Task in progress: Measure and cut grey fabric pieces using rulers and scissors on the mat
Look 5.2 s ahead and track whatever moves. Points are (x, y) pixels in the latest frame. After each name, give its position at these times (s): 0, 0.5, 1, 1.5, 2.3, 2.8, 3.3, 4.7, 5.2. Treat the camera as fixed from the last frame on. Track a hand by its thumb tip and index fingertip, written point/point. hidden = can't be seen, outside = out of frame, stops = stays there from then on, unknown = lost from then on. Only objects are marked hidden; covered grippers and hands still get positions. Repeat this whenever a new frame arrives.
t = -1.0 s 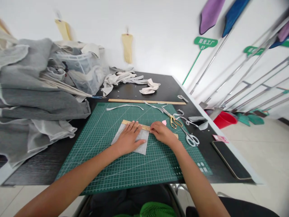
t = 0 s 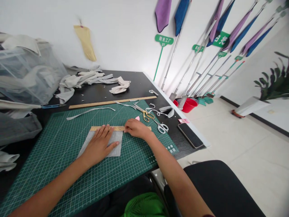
short wooden ruler: (123, 128) (134, 129) (143, 129) stops
light grey fabric rectangle: (102, 142) (120, 143) (132, 141) stops
left hand: (117, 143)/(114, 129) (134, 142)/(128, 128) (145, 144)/(140, 130) (145, 148)/(141, 131) stops
right hand: (125, 131)/(126, 131) (139, 132)/(139, 127) (149, 133)/(147, 129) (150, 133)/(148, 129) (147, 129)/(149, 128) (149, 131)/(149, 128) stops

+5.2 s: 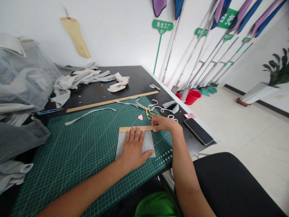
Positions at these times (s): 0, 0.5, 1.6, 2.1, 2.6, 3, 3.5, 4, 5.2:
short wooden ruler: (146, 128) (146, 128) (144, 129) (144, 129) (144, 131) (151, 137) (148, 147) (149, 153) (152, 155)
left hand: (152, 150)/(145, 131) (152, 150)/(144, 131) (152, 150)/(143, 131) (152, 150)/(142, 131) (152, 152)/(142, 133) (154, 163)/(143, 139) (157, 183)/(144, 151) (153, 184)/(146, 156) (152, 169)/(146, 157)
right hand: (155, 131)/(154, 127) (155, 132)/(153, 127) (149, 123)/(151, 123) (150, 126)/(151, 123) (150, 126)/(151, 123) (150, 126)/(151, 123) (150, 126)/(151, 123) (150, 126)/(152, 123) (148, 126)/(150, 125)

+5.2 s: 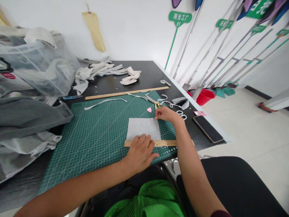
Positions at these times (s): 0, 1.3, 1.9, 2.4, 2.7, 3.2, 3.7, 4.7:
short wooden ruler: (159, 143) (139, 134) stops
left hand: (158, 155)/(153, 145) (125, 128)/(127, 127) (121, 134)/(124, 130) (119, 140)/(123, 130) (120, 141)/(123, 129) stops
right hand: (156, 118)/(158, 117) (137, 135)/(137, 133) (141, 135)/(140, 134) (141, 135)/(142, 134) (140, 135)/(141, 133) (142, 134)/(145, 132) stops

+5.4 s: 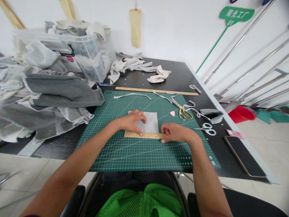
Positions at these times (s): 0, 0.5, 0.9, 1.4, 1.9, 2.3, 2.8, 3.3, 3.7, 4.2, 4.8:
short wooden ruler: (159, 136) (161, 127) (164, 119) (168, 116) stops
light grey fabric rectangle: (143, 124) (143, 124) (143, 124) (144, 123) (146, 128) (146, 131) (145, 117) (196, 97) (198, 106) stops
light grey fabric rectangle: (212, 115) (212, 115) (212, 115) (212, 115) (212, 115) (212, 115) (212, 115) (212, 115) (217, 114) (186, 100) (148, 123)
left hand: (142, 135)/(145, 124) (139, 113)/(137, 110) (141, 115)/(138, 109) (143, 112)/(139, 114) (148, 112)/(145, 110) (150, 119)/(144, 121) (142, 105)/(140, 108) (144, 109)/(143, 112) (145, 111)/(144, 114) (147, 114)/(146, 108) (145, 119)/(143, 107)
right hand: (164, 141)/(165, 135) (163, 130)/(166, 129) (165, 121)/(169, 122) (156, 117)/(159, 114) (148, 123)/(148, 124) (147, 124)/(147, 126) (152, 111)/(153, 112) (200, 98)/(203, 95) (211, 113)/(215, 113) (198, 94)/(194, 99) (147, 131)/(152, 121)

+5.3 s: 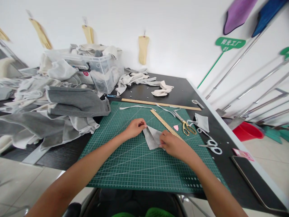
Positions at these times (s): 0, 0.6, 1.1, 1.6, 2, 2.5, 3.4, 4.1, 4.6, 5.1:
short wooden ruler: (171, 130) (170, 129) (167, 132) (165, 141) (167, 144) (166, 150) (163, 149) stops
left hand: (147, 126)/(146, 127) (143, 127)/(144, 122) (146, 131)/(146, 130) (144, 137)/(145, 134) (142, 141)/(143, 135) (140, 141)/(144, 134) (136, 129)/(136, 128) (135, 128)/(135, 128) (135, 127)/(134, 126) (139, 134)/(135, 126)
right hand: (162, 145)/(163, 146) (170, 126)/(173, 128) (167, 133)/(168, 135) (165, 144)/(166, 141) (170, 147)/(172, 144) (170, 153)/(174, 147) (152, 155)/(154, 147) (154, 153)/(155, 146) stops

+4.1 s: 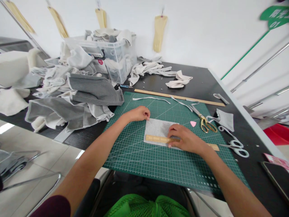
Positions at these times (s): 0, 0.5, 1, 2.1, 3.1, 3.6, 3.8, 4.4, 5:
left hand: (148, 119)/(148, 120) (148, 119)/(147, 118) (153, 126)/(148, 118) (152, 125)/(148, 118) (166, 143)/(168, 140) (164, 146)/(166, 143) (165, 146)/(166, 143) (164, 144)/(169, 136) (166, 134)/(170, 123)
right hand: (168, 146)/(169, 140) (168, 146)/(168, 140) (168, 145)/(168, 141) (168, 143)/(168, 141) (178, 135)/(176, 135) (177, 135)/(176, 133) (178, 133)/(176, 131) (177, 124)/(178, 126) (176, 129)/(176, 131)

